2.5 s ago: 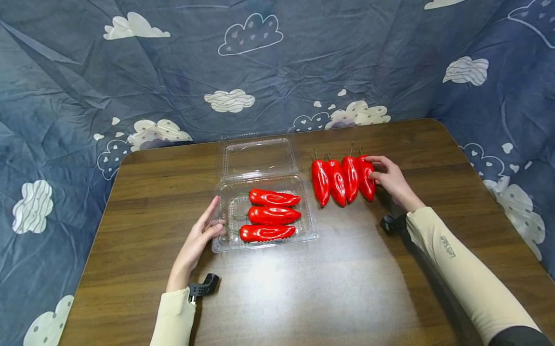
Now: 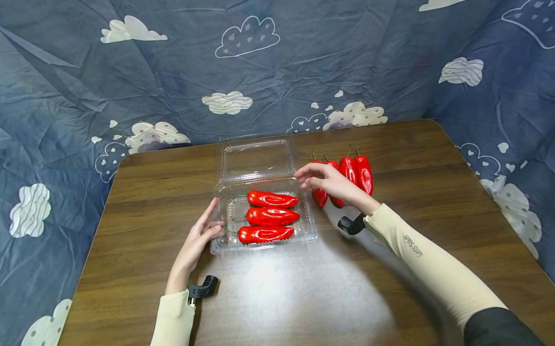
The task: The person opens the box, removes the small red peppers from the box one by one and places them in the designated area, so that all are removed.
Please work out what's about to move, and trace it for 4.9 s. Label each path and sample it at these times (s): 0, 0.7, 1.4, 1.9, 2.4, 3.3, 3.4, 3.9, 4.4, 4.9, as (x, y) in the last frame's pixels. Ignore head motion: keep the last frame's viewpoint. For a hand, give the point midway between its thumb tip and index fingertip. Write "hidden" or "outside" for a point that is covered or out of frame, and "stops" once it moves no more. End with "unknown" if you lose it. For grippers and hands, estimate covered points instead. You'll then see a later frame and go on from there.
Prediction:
small red pepper: (272, 200) (272, 200) (272, 200) (272, 200) (270, 203) (269, 204) (269, 204) (272, 202) (279, 199) (288, 193)
right hand: (310, 179) (289, 186) (278, 190) (276, 193) (272, 200) (273, 202) (274, 201) (277, 198) (284, 195) (294, 188)

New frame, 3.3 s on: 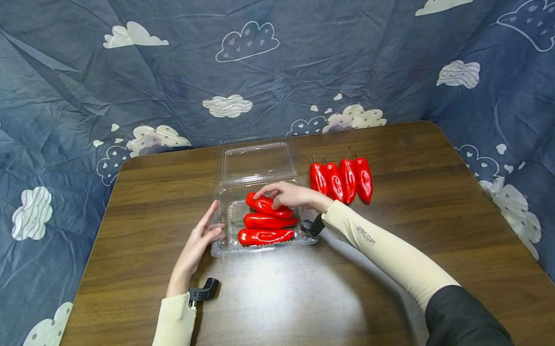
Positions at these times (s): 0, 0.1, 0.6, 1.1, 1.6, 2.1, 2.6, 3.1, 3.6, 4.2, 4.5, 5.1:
small red pepper: (269, 206) (269, 206) (272, 203) (279, 200) (288, 194) (296, 192) (306, 189) (314, 185) (322, 185) (331, 182) (337, 181) (348, 177)
right hand: (273, 203) (274, 202) (277, 199) (284, 196) (293, 189) (301, 185) (311, 182) (319, 179) (326, 177) (336, 174) (341, 172) (352, 167)

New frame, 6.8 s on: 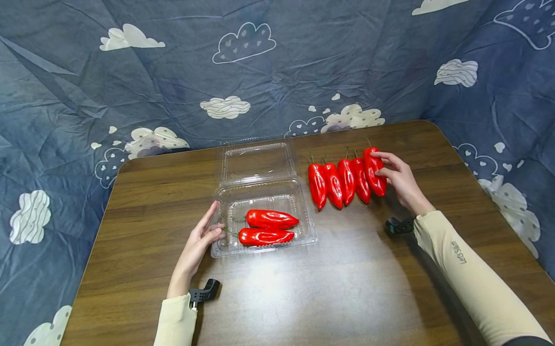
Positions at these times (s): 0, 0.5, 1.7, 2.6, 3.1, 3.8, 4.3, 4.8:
right hand: (380, 161) (384, 163) (385, 166) (387, 167) (388, 168) (380, 161) (350, 169) (327, 179)

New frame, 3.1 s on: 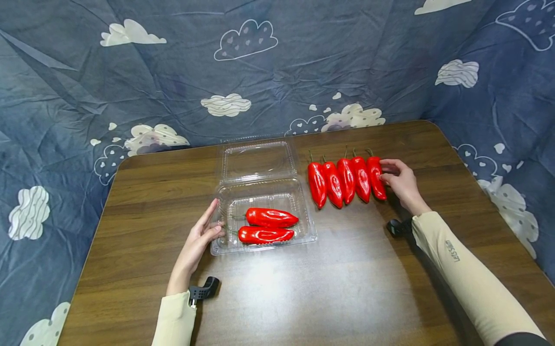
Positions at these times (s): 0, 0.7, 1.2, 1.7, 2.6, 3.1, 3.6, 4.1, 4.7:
right hand: (388, 168) (380, 161) (350, 168) (327, 178) (295, 193) (285, 202) (280, 208) (278, 215) (279, 220)

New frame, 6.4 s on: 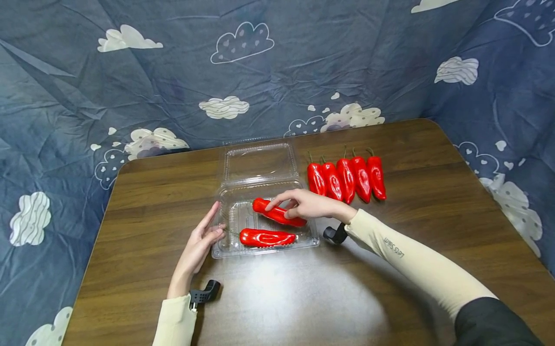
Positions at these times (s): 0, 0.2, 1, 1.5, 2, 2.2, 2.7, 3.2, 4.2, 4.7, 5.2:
small red pepper: (279, 213) (283, 204) (319, 188) (330, 187) (341, 186) (347, 186) (357, 185) (367, 180) (389, 174) (394, 176) (393, 178)
right hand: (286, 212) (290, 202) (326, 183) (337, 180) (348, 179) (354, 178) (366, 177) (375, 172) (396, 166) (400, 166) (399, 170)

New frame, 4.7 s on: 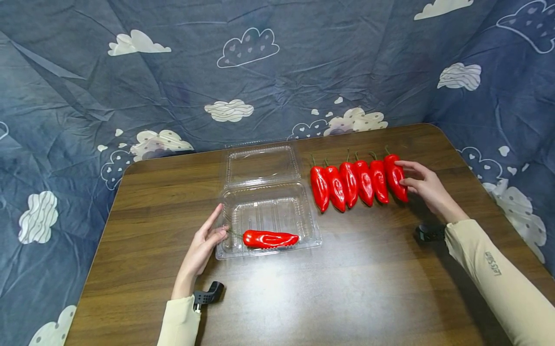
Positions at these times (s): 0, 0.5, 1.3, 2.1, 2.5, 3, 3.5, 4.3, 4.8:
right hand: (403, 170) (402, 174) (405, 174) (413, 169) (396, 168) (372, 173) (358, 175) (324, 188) (306, 199)

